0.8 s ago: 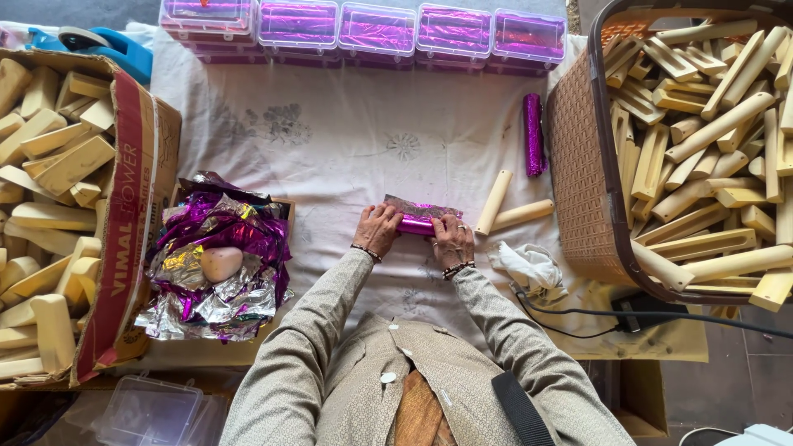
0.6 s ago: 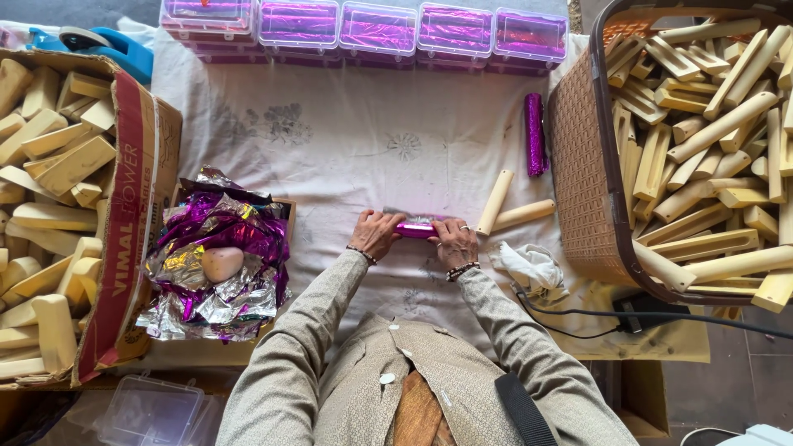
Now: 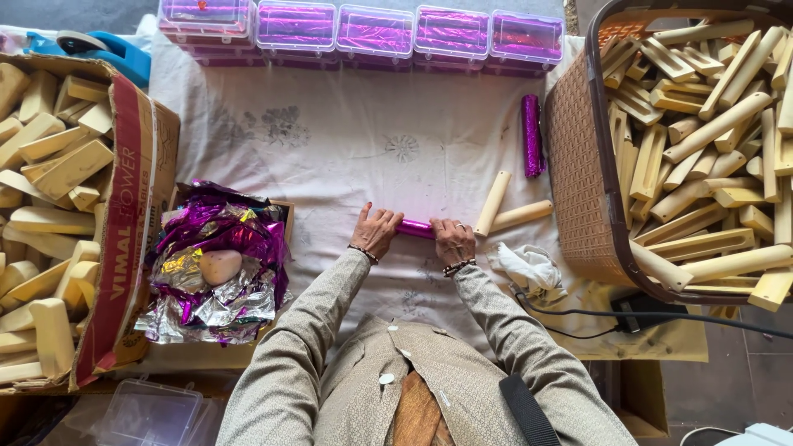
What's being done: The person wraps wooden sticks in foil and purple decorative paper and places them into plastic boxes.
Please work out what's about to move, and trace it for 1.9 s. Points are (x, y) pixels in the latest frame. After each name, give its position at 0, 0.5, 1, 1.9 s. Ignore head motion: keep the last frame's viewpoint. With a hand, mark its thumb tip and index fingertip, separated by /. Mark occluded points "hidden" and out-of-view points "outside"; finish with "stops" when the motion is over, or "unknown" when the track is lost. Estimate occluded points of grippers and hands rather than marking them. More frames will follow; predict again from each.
wooden stick wrapped in purple foil: (416, 228) (415, 229) (407, 225) (460, 188)
left hand: (395, 232)/(400, 213) (396, 234)/(400, 211) (398, 229)/(403, 202) (355, 207)/(352, 202)
right hand: (436, 225)/(433, 218) (429, 244)/(433, 228) (428, 232)/(416, 240) (472, 209)/(475, 196)

